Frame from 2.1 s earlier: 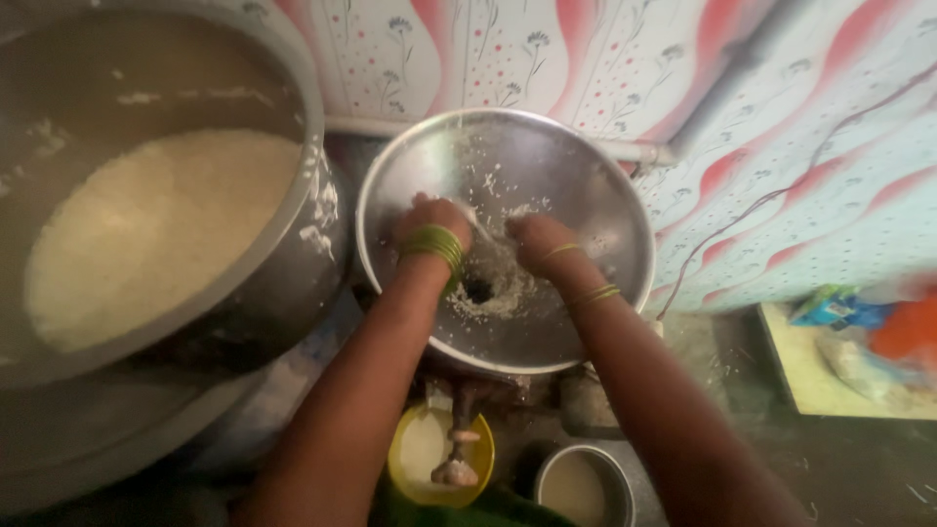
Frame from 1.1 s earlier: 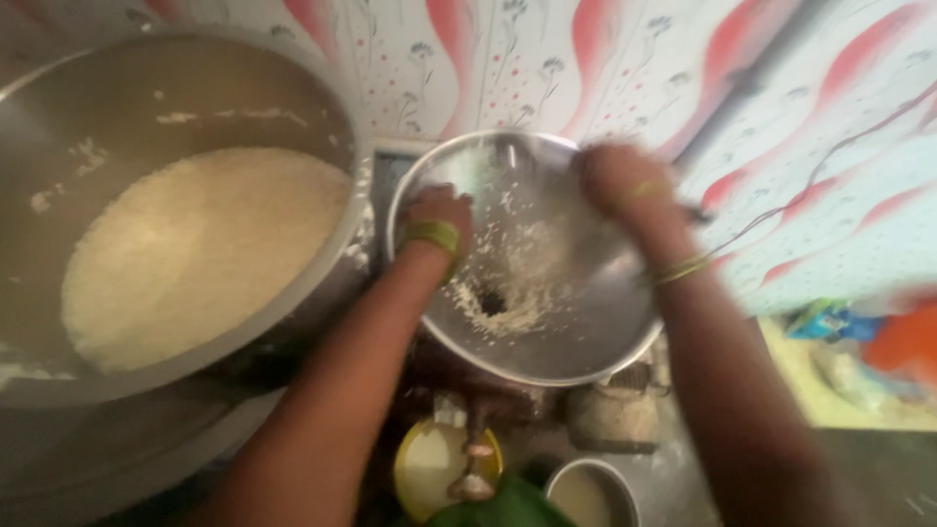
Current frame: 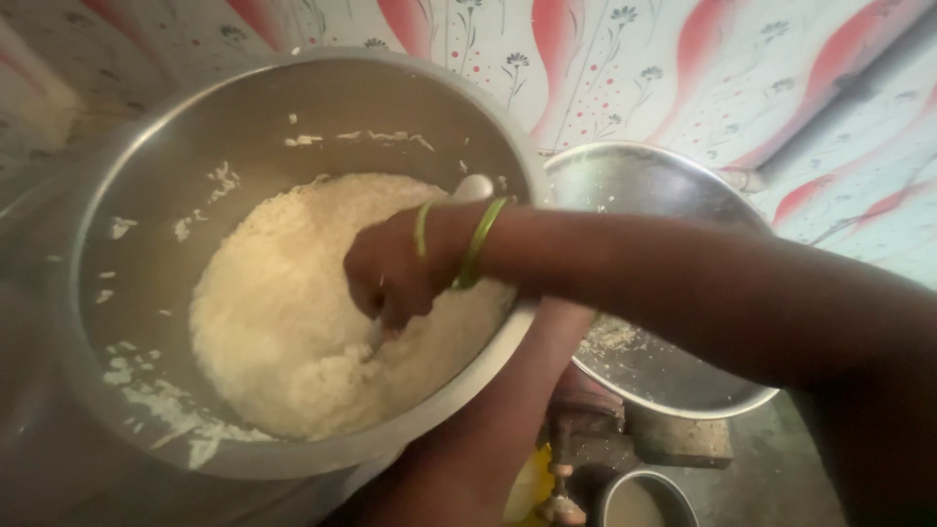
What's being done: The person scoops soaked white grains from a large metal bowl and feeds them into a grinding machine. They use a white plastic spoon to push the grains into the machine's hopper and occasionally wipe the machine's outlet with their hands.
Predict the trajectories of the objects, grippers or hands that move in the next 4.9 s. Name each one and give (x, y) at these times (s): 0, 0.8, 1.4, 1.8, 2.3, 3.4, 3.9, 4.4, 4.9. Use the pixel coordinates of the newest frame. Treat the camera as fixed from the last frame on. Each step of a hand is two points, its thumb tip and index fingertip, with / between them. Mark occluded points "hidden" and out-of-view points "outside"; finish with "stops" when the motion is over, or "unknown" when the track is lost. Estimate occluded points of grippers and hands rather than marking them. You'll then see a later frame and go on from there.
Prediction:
long-handled spoon: (392, 315) (737, 126) (602, 278) (615, 291) (619, 281) (619, 280) (618, 280) (618, 292) (608, 293)
left hand: (607, 265)/(603, 249) (632, 251)/(628, 230) (621, 246)/(626, 256) (644, 260)/(637, 263) (649, 248)/(640, 251) (647, 245)/(639, 246) (641, 245)/(639, 244) (648, 266)/(641, 261) (636, 261)/(629, 255)
right hand: (390, 336)/(403, 315) (761, 142)/(738, 157) (674, 218)/(677, 208) (652, 222)/(650, 207) (670, 216)/(670, 205) (665, 215)/(668, 201) (660, 218)/(665, 206) (651, 221)/(644, 214) (647, 235)/(637, 237)

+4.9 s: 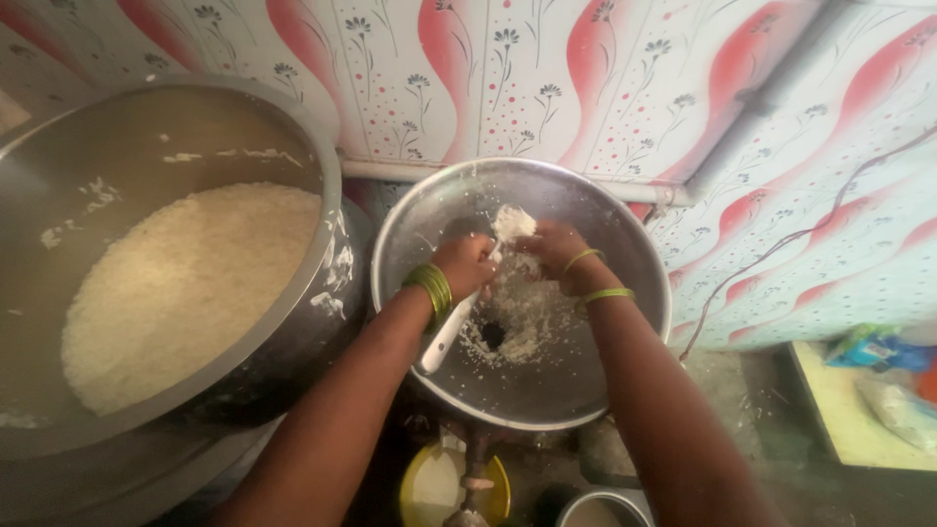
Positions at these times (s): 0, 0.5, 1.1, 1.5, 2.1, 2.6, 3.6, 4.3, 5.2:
long-handled spoon: (471, 296) (473, 291) (473, 291) (472, 292) (467, 296) (464, 308) (462, 307) (466, 290) (554, 301)
left hand: (495, 265)/(496, 259) (496, 262)/(496, 256) (495, 262)/(496, 255) (494, 262)/(496, 253) (493, 264)/(495, 263) (497, 276)/(496, 280) (491, 271)/(486, 272) (481, 247)/(483, 257) (466, 248)/(465, 249)
right hand: (516, 240)/(512, 242) (532, 249)/(529, 236) (529, 241)/(537, 224) (528, 244)/(537, 230) (523, 234)/(522, 219) (508, 254)/(511, 247) (524, 246)/(519, 241) (521, 256)/(519, 249) (544, 314)/(547, 312)

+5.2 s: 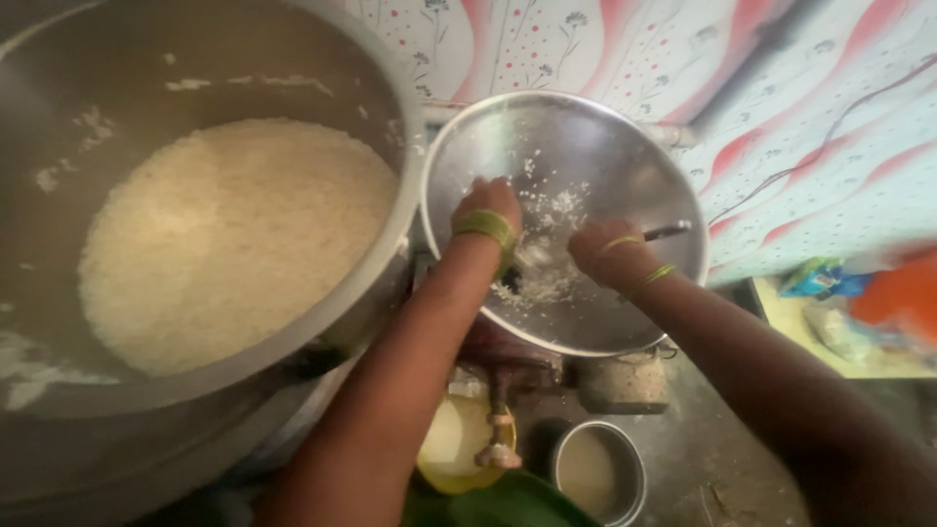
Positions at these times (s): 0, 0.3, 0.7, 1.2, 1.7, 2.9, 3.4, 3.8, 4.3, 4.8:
long-handled spoon: (593, 242) (644, 95) (328, 121) (299, 243) (200, 254) (526, 243) stops
left hand: (505, 192)/(499, 194) (495, 178)/(487, 178) (511, 195)/(501, 180) (517, 208)/(500, 179) (524, 204)/(502, 185) (548, 203)/(553, 214) (556, 211)/(556, 223) stops
right hand: (584, 255)/(585, 253) (602, 97)/(612, 98) (291, 165)/(319, 148) (275, 276)/(291, 265) (249, 237)/(268, 262) (570, 175)/(577, 137) (582, 174)/(589, 152) (585, 169)/(588, 154) (588, 171)/(588, 159) (579, 173)/(588, 158)

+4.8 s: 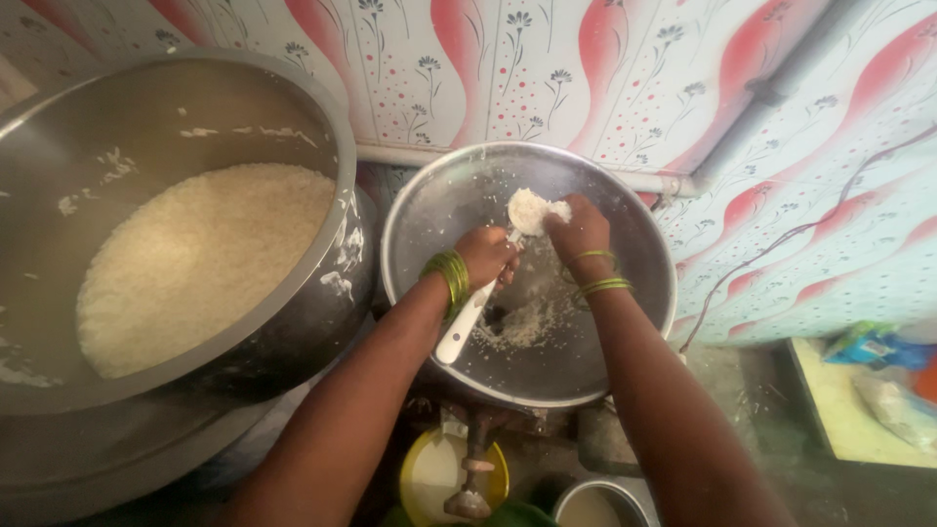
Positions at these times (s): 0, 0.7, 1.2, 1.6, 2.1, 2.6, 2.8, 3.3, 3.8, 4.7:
long-handled spoon: (488, 285) (487, 287) (484, 295) (477, 299) (483, 292) (483, 291) (482, 291) (478, 299) (474, 299) (531, 241)
left hand: (517, 248)/(517, 259) (517, 249)/(518, 260) (518, 261)/(519, 268) (514, 261)/(515, 265) (512, 250)/(511, 259) (511, 251)/(511, 263) (511, 252)/(509, 263) (512, 261)/(509, 268) (508, 263)/(508, 263) (478, 250)/(476, 238)
right hand: (550, 216)/(562, 201) (557, 221)/(557, 205) (524, 225)/(526, 220) (513, 248)/(509, 234) (552, 243)/(544, 226) (551, 233)/(549, 228) (548, 232)/(551, 229) (544, 224)/(541, 215) (539, 246)/(542, 240) (536, 267)/(531, 269)

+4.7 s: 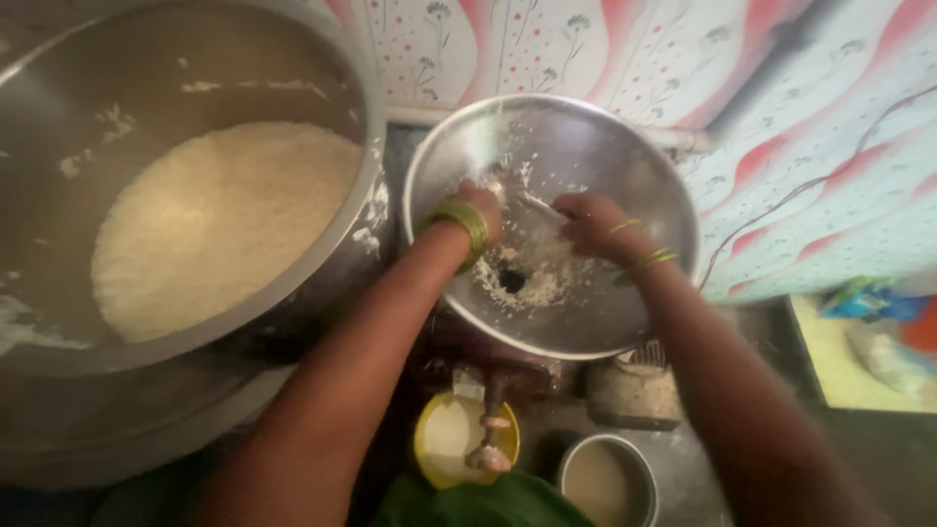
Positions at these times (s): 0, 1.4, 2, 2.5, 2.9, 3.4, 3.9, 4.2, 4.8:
long-handled spoon: (545, 208) (311, 203) (186, 267) (557, 77) (593, 217) (523, 273) stops
left hand: (491, 218)/(488, 207) (518, 201)/(511, 176) (501, 173)/(500, 173) (499, 206)/(504, 186) (577, 198)/(583, 219) (543, 235)/(547, 249) stops
right hand: (551, 234)/(545, 236) (289, 256)/(283, 244) (213, 254)/(214, 267) (579, 88)/(552, 95) (608, 237)/(595, 235) (565, 187)/(567, 164) (551, 211)/(553, 175) stops

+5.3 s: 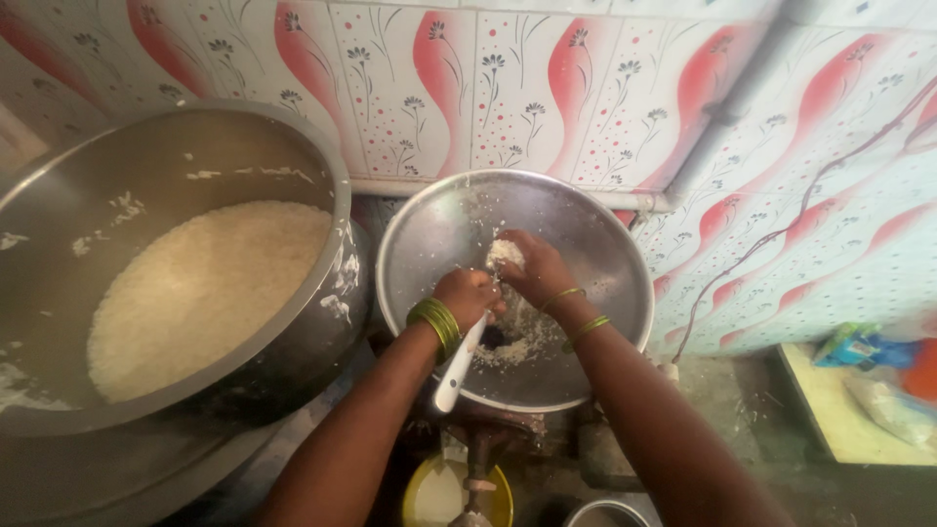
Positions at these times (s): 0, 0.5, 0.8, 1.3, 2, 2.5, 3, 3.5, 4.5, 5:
long-handled spoon: (476, 326) (474, 331) (474, 330) (473, 329) (270, 168) (263, 298) hidden hidden hidden hidden
left hand: (496, 290)/(497, 303) (496, 292)/(494, 304) (496, 291)/(494, 304) (491, 283)/(500, 299) (248, 152)/(255, 149) (492, 442)/(501, 422) (507, 459)/(506, 450) (497, 476)/(489, 467) (510, 466)/(506, 454) (507, 480)/(516, 452)
right hand: (502, 265)/(503, 235) (508, 266)/(507, 237) (509, 265)/(508, 237) (500, 267)/(499, 246) (194, 99)/(187, 96) (531, 284)/(525, 274) (568, 460)/(589, 434) (476, 510)/(469, 495) (483, 509)/(482, 490) (478, 510)/(488, 495)

